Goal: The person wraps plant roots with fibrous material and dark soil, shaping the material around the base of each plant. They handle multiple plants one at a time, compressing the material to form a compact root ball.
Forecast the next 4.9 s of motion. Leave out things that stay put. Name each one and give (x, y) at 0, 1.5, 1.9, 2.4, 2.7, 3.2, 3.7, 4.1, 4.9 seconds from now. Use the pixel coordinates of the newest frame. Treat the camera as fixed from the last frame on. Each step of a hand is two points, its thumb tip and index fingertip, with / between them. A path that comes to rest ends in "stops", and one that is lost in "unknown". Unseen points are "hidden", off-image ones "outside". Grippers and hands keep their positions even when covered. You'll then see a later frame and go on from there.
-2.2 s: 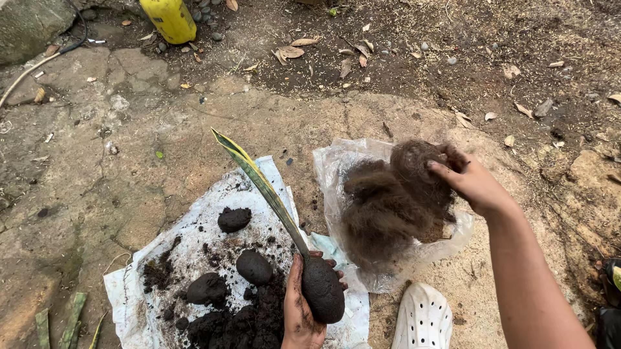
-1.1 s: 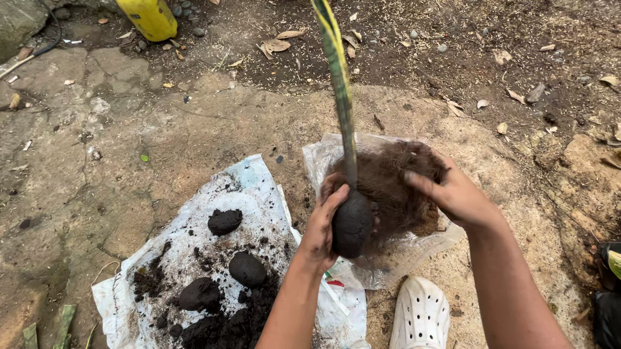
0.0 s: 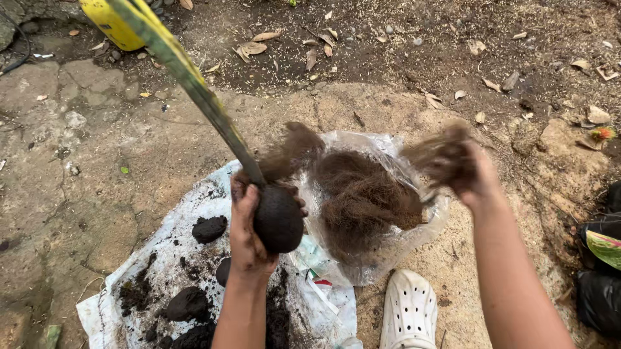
snake plant with soil root ball: (267, 194) outside outside outside outside outside outside outside outside
clump of brown coconut fiber: (441, 160) outside outside outside outside outside outside outside outside
left hand: (256, 191)/(259, 169) outside outside outside outside outside outside outside outside
right hand: (466, 143)/(448, 144) outside outside outside outside outside (186, 334)/(200, 310) outside outside

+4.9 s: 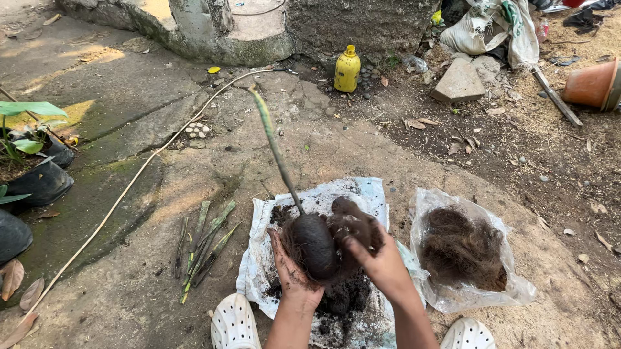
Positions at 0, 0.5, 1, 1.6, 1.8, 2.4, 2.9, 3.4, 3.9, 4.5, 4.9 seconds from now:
snake plant with soil root ball: (304, 219) (323, 217) (313, 228) (316, 218) (316, 218) (326, 217) (304, 221) (297, 220) (303, 221) stops
clump of brown coconut fiber: (353, 238) (358, 232) (356, 237) (328, 239) (319, 242) (330, 241) (322, 242) (316, 240) (324, 244) stops
left hand: (271, 235)/(310, 225) (301, 232)/(304, 216) (297, 229)/(319, 226) (299, 233)/(309, 224) (284, 236)/(317, 222) (286, 260)/(298, 228) (301, 230)/(315, 221) (289, 232)/(309, 222) (292, 235)/(313, 223) (295, 235)/(308, 220) (297, 230)/(315, 222)
right hand: (354, 246)/(357, 227) (365, 234)/(347, 231) (375, 229)/(365, 234) (326, 249)/(323, 228) (327, 261)/(332, 230) (326, 257)/(352, 208) (342, 259)/(344, 229) (342, 255)/(345, 235) (347, 261)/(347, 237) (350, 254)/(353, 242) (353, 260)/(351, 247)

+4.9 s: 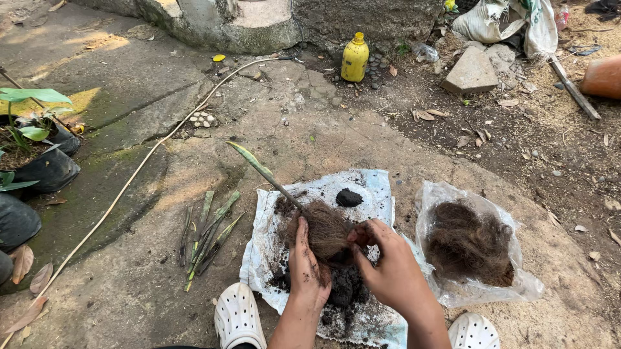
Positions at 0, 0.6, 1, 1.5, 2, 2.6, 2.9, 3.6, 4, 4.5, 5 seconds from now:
snake plant with soil root ball: (306, 213) (310, 211) (313, 212) (309, 210) (334, 208) (328, 207) (336, 203) (330, 210) (296, 213) (318, 229) (328, 228)
clump of brown coconut fiber: (325, 233) (329, 232) (326, 229) (325, 226) (351, 235) (339, 234) (348, 228) (345, 234) (330, 260) (339, 263) (342, 261)
left hand: (301, 221)/(319, 214) (305, 225)/(314, 215) (295, 226)/(325, 214) (296, 226)/(340, 231) (326, 243)/(342, 236) (321, 233)/(329, 213) (332, 234)/(344, 212) (345, 225)/(297, 199) (297, 216)/(326, 213) (306, 222)/(334, 221) (319, 220)/(320, 200)
right hand: (357, 253)/(355, 240) (355, 254)/(359, 233) (340, 249)/(340, 236) (334, 259)/(336, 239) (389, 215)/(363, 202) (352, 226)/(376, 193) (342, 231)/(349, 209) (334, 240)/(339, 220) (341, 254)/(334, 223) (355, 249)/(340, 241) (361, 250)/(341, 244)

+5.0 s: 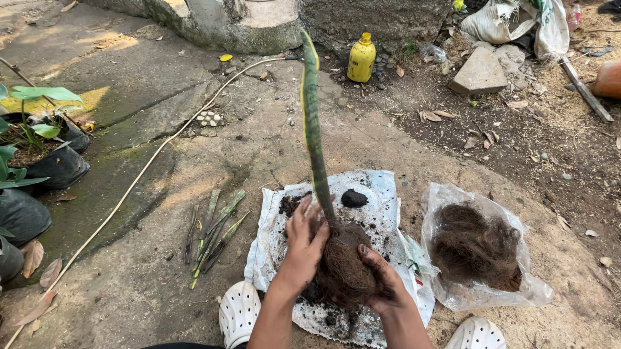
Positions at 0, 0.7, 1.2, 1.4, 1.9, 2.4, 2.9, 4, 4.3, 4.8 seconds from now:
snake plant with soil root ball: (334, 228) (349, 230) (331, 234) (314, 232) (301, 227) (290, 229) (290, 239) (329, 209) (361, 202) (332, 228)
clump of brown coconut fiber: (347, 262) (358, 268) (356, 276) (347, 271) (339, 255) (329, 244) (336, 245) (342, 245) (360, 239) (348, 263)
left hand: (325, 220)/(326, 200) (316, 245)/(317, 262) (352, 241)/(352, 239) (329, 223)/(331, 228) (321, 222)/(323, 214) (299, 222)/(311, 217) (300, 227)/(310, 223) (317, 219)/(341, 214) (332, 220)/(326, 210) (324, 232)/(346, 218)
right hand: (367, 251)/(346, 245) (381, 251)/(347, 243) (368, 244)/(355, 249) (365, 247)/(350, 249) (365, 233)/(342, 231) (354, 232)/(341, 221) (370, 239)/(371, 214) (361, 229)/(345, 229) (380, 227)/(363, 218) (357, 240)/(346, 239)

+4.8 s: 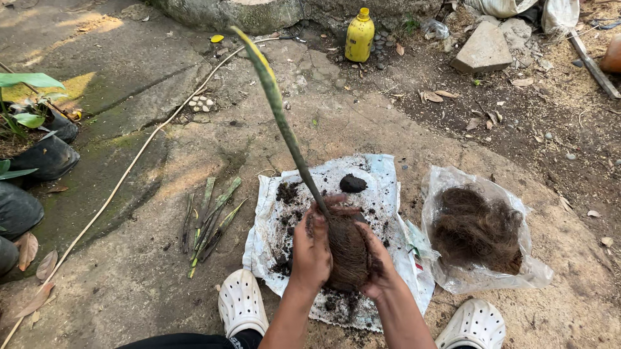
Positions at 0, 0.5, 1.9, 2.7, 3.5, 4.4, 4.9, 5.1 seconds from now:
snake plant with soil root ball: (329, 216) (299, 212) (289, 218) (321, 212) (356, 199) (451, 211) (413, 192) (387, 186)
clump of brown coconut fiber: (346, 252) (321, 241) (333, 247) (357, 246) (389, 229) (462, 246) (434, 224) (417, 215)
clump of brown coconut fiber: hidden hidden hidden hidden hidden (551, 210) (542, 202) (497, 186)
left hand: (320, 222)/(344, 206) (275, 210)/(286, 195) (297, 200)/(318, 217) (335, 197)/(353, 214) (362, 194)/(379, 203) (470, 209)/(465, 208) (414, 182)/(427, 194) (388, 175)/(404, 185)
right hand: (355, 227)/(344, 226) (343, 231)/(332, 219) (363, 224)/(339, 226) (386, 223)/(360, 222) (424, 223)/(409, 214) (563, 225)/(547, 218) (536, 189)/(527, 189) (507, 191)/(501, 173)

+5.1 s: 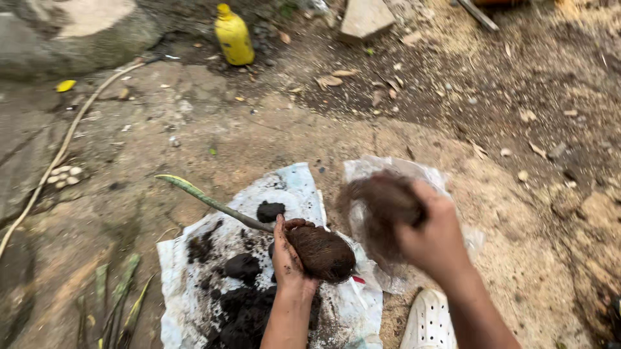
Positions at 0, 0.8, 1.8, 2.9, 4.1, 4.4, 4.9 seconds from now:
snake plant with soil root ball: (279, 232) (180, 301) (121, 344) (157, 325) (187, 338) (197, 314) (154, 335)
clump of brown coconut fiber: (383, 206) (177, 348) outside outside outside (253, 342) outside
left hand: (276, 218)/(298, 223) (185, 294)/(211, 274) (166, 317)/(182, 304) (154, 336)/(171, 322) outside/(180, 330) (219, 321)/(223, 313) (171, 327)/(189, 289)
right hand: (395, 209)/(383, 188) outside/(176, 322) outside/(177, 334) (268, 282)/(240, 303) (253, 313)/(244, 289) (265, 300)/(264, 271) outside/(215, 322)

